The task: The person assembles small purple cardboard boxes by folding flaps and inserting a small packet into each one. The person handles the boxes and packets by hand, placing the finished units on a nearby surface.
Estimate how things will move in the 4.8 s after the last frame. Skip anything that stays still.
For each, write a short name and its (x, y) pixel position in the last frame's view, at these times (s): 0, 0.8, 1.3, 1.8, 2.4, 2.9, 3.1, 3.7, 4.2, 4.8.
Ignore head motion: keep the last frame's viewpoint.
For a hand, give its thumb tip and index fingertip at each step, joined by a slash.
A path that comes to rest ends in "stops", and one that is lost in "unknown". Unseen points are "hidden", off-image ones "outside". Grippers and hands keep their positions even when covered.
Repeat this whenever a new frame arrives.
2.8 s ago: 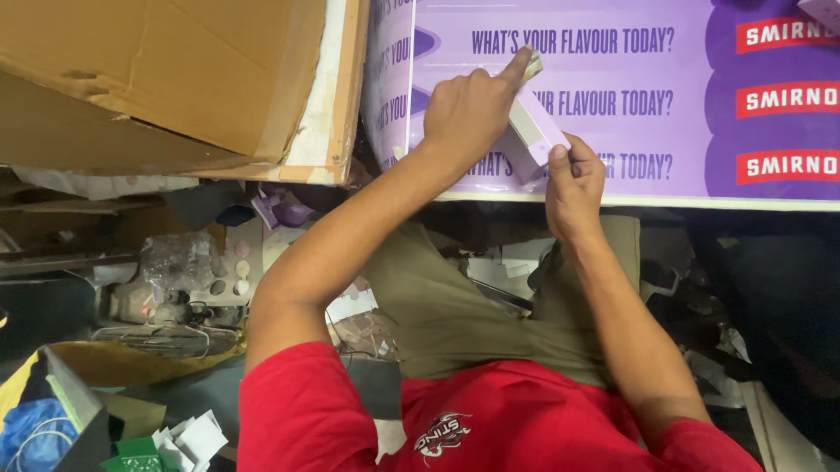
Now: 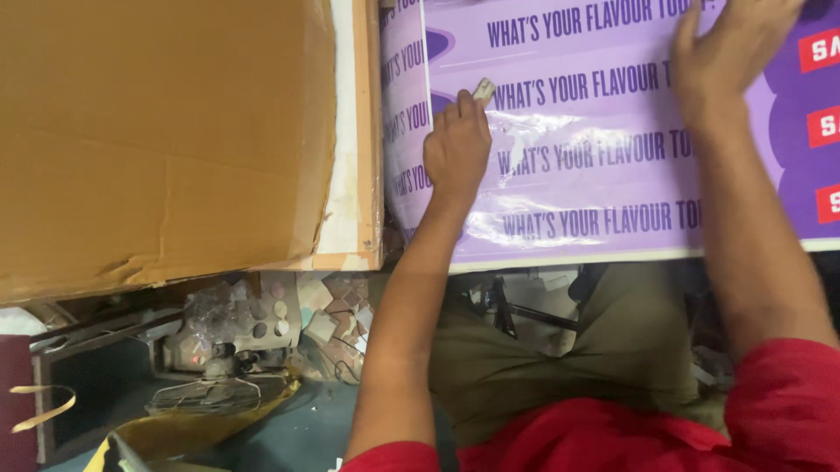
small lilac cardboard box: hidden (768, 24) (702, 107) (677, 112) (665, 131) (651, 123) (654, 123) (657, 131) stops
flat worn metal scraper tool: (482, 94) (479, 94) (478, 95) (485, 97) (491, 109) (514, 100) (568, 124) (606, 131) (629, 172) (608, 115)
left hand: (478, 105)/(461, 95) (475, 101)/(460, 95) (475, 104)/(460, 95) (481, 111)/(473, 113) (481, 127)/(477, 122) (495, 118)/(506, 93) (543, 132)/(556, 114) (582, 144)/(609, 116) (619, 176)/(616, 166) (590, 129)/(598, 117)

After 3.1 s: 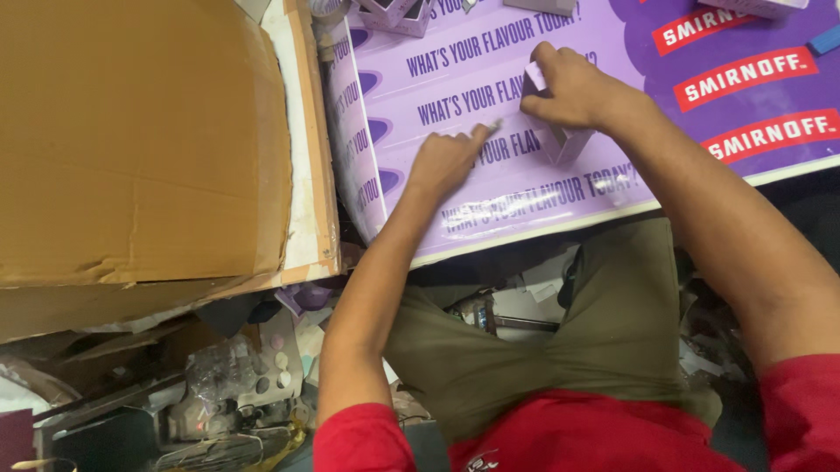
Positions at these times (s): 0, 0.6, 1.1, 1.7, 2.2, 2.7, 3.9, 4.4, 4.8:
small lilac cardboard box: (555, 115) (555, 119) (558, 115) (557, 115) (555, 113) (557, 115) (568, 100) (515, 168) (501, 164)
flat worn metal scraper tool: (491, 130) (524, 130) (546, 159) (522, 117) (548, 156) hidden (470, 156) (490, 122) (516, 170)
left hand: (472, 140)/(480, 123) (506, 144)/(524, 118) (538, 163)/(536, 157) (510, 131)/(515, 120) (548, 162)/(538, 155) (511, 123)/(514, 108) (472, 155)/(470, 151) (476, 144)/(473, 104) (502, 183)/(514, 155)
right hand: (531, 103)/(542, 63) (530, 94)/(538, 67) (534, 90)/(544, 66) (533, 88)/(546, 69) (531, 87)/(540, 62) (531, 88)/(544, 68) (539, 152)/(564, 107) (535, 174)/(525, 157) (529, 195)/(515, 184)

